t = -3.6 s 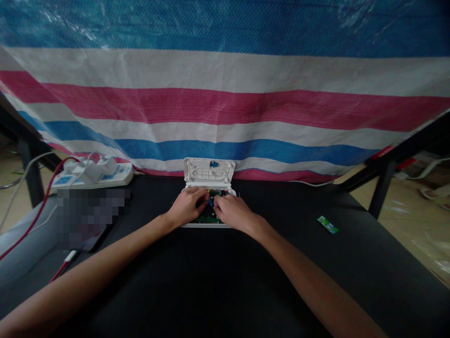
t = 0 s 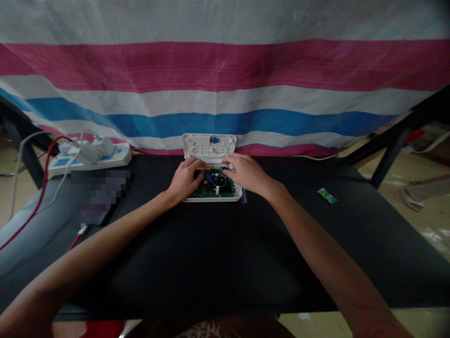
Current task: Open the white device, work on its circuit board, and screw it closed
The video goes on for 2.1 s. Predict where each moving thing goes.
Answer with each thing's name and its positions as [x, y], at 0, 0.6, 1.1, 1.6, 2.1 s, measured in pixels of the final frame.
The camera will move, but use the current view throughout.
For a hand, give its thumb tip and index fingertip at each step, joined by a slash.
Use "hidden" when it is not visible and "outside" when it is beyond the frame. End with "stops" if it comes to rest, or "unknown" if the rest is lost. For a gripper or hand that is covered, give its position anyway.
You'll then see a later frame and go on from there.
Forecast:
left hand: [203, 171]/[207, 170] [201, 201]/[208, 167] stops
right hand: [224, 171]/[221, 165] [219, 184]/[213, 171] [218, 194]/[207, 173] stops

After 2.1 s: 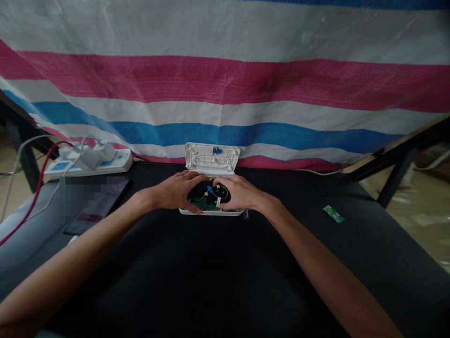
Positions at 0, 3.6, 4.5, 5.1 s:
right hand: [219, 204]/[212, 186] [244, 161]/[235, 161] [218, 207]/[208, 183] [216, 207]/[206, 185]

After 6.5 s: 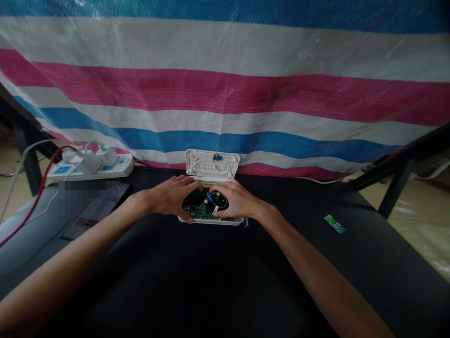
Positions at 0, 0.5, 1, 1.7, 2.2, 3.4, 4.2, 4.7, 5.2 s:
large green circuit board: [210, 205] [210, 205] [210, 204] [210, 202] [210, 195] [222, 186] [234, 183] [237, 183] [211, 189]
left hand: [191, 223]/[202, 190] [190, 224]/[203, 187] [191, 223]/[203, 188] [190, 223]/[203, 182] [195, 209]/[206, 176] [193, 177]/[194, 175] [188, 225]/[201, 187] [189, 224]/[199, 189] [178, 175]/[186, 159]
right hand: [215, 214]/[208, 194] [219, 216]/[207, 196] [220, 213]/[215, 197] [221, 213]/[221, 196] [221, 210]/[218, 191] [227, 214]/[223, 162] [234, 217]/[234, 164] [237, 215]/[234, 163] [220, 214]/[206, 172]

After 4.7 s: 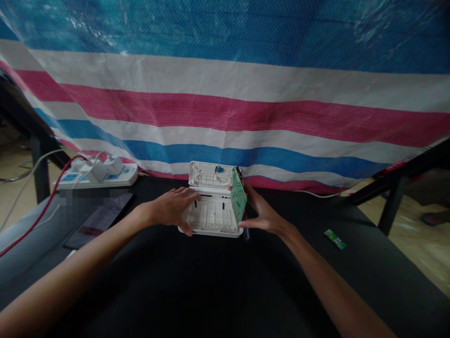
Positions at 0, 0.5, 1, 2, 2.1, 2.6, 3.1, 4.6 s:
large green circuit board: [238, 196] [213, 201] [209, 210] [215, 215] stops
left hand: [191, 236]/[201, 201] [183, 186]/[190, 170] [193, 226]/[208, 190] [197, 238]/[207, 200] [198, 237]/[209, 200] [198, 231]/[208, 195] [192, 236]/[207, 197] [191, 236]/[207, 199]
right hand: [239, 227]/[236, 177] [222, 227]/[209, 184] [218, 230]/[209, 184] [233, 208]/[227, 198] [232, 208]/[226, 198] [230, 206]/[230, 205] [222, 214]/[219, 201] [223, 228]/[222, 209]

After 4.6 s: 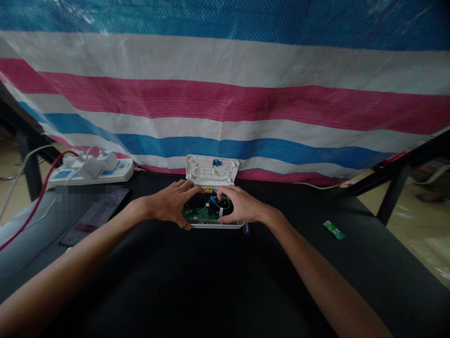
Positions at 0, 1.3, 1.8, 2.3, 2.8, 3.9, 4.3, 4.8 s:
left hand: [189, 230]/[205, 193] [188, 230]/[204, 192] [190, 231]/[207, 192] [191, 225]/[206, 189] [189, 225]/[204, 189] [191, 224]/[202, 197] [191, 226]/[205, 192] [206, 230]/[212, 196]
right hand: [220, 222]/[219, 202] [222, 208]/[217, 197] [225, 220]/[213, 199] [222, 217]/[211, 198] [221, 217]/[220, 204] [221, 216]/[221, 203] [220, 217]/[220, 204] [222, 199]/[221, 194]

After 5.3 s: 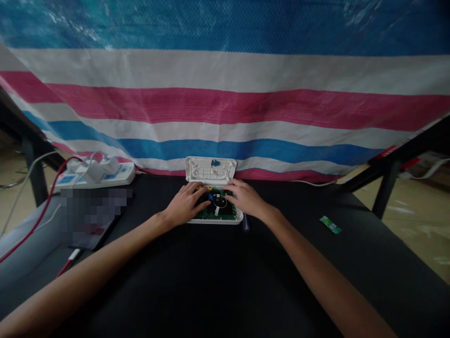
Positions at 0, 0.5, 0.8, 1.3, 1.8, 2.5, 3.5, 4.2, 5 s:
left hand: [210, 202]/[211, 192] [205, 199]/[209, 192] [200, 196]/[207, 191] [201, 197]/[208, 194] stops
right hand: [226, 196]/[220, 192] [224, 198]/[220, 193] [224, 198]/[221, 193] [225, 198]/[220, 194] [224, 198]/[220, 192] [224, 197]/[220, 193] [224, 198]/[219, 192] [224, 198]/[220, 193] [241, 184]/[240, 188]

